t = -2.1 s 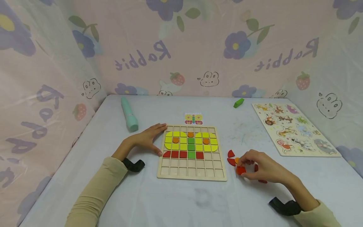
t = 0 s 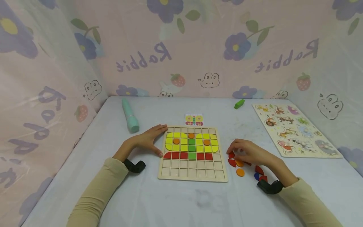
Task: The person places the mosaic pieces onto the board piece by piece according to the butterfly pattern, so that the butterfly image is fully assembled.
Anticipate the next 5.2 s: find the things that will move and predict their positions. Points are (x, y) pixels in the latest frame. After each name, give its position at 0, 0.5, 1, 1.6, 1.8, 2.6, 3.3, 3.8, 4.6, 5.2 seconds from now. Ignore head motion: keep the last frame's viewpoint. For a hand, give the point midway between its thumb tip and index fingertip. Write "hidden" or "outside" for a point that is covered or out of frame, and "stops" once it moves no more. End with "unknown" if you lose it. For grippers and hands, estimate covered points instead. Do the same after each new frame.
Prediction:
red quarter-circle tile: (231, 155) (221, 152) (217, 155) stops
red quarter-circle tile: (232, 163) (232, 163) (232, 163) (232, 163) (232, 163) (232, 163) (219, 164) stops
right hand: (233, 157) (222, 155) (218, 158) (217, 159) (218, 159) (235, 166) (220, 166) (220, 164) (221, 164) (241, 165)

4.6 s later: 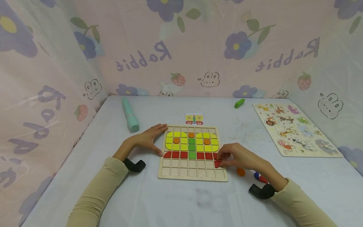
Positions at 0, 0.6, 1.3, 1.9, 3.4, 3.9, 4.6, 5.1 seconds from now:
orange round tile: hidden (241, 165) (225, 161) (210, 164) stops
red quarter-circle tile: hidden (248, 160) hidden hidden (248, 161) (246, 160) (246, 162) (224, 160)
right hand: (221, 164) (241, 165) (226, 163) (211, 165) (249, 164) (248, 162) (249, 163) (227, 162)

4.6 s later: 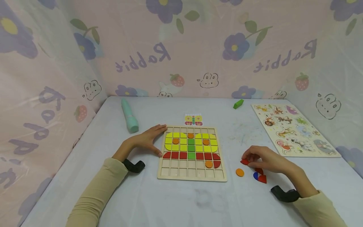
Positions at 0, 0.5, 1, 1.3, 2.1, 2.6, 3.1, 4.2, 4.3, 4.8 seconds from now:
red quarter-circle tile: (244, 162) (223, 160) (202, 162) stops
blue semicircle tile: (256, 176) (256, 176) (256, 176) (256, 176) (256, 176) (256, 176) (256, 176) (247, 168) stops
right hand: (248, 164) (226, 163) (204, 165) (202, 166) (202, 166) (220, 158) (248, 168) stops

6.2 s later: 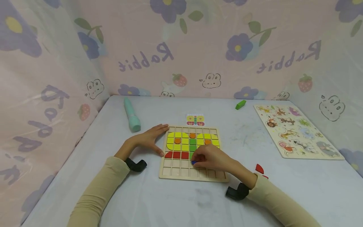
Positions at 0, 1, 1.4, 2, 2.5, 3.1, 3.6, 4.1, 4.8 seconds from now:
red quarter-circle tile: (260, 169) (260, 169) (260, 169) (260, 169) (258, 169) (236, 163) (198, 162) (187, 163) (184, 163)
right hand: (194, 165) (205, 159) (236, 163) (256, 173) (260, 170) (237, 164) (198, 163) (186, 165) (184, 164)

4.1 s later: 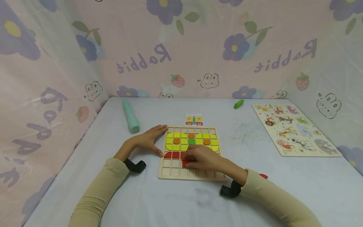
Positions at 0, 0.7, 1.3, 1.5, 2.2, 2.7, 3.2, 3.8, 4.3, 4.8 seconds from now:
red quarter-circle tile: (264, 177) (264, 177) (264, 177) (264, 177) (262, 177) (252, 168) (251, 170) (251, 170) (249, 168) (249, 167)
right hand: (185, 165) (184, 163) (210, 159) (227, 160) (264, 179) (254, 171) (254, 172) (253, 171) (252, 170) (245, 170)

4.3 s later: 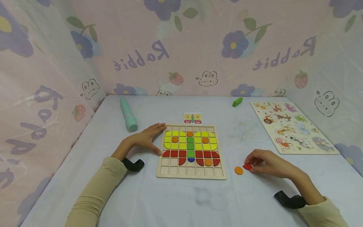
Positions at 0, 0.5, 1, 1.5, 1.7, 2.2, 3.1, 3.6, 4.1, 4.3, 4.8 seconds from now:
red quarter-circle tile: (247, 166) (248, 166) (248, 166) (248, 166) (248, 166) (248, 166) (248, 166) (248, 166) (243, 162) (240, 159) (241, 159)
orange round tile: (239, 170) (239, 170) (234, 168) (196, 160) (183, 160) (174, 161) stops
right hand: (251, 168) (243, 168) (235, 170) (197, 163) (182, 162) (174, 164) (200, 153) (240, 159) (245, 164) (242, 161) (242, 161)

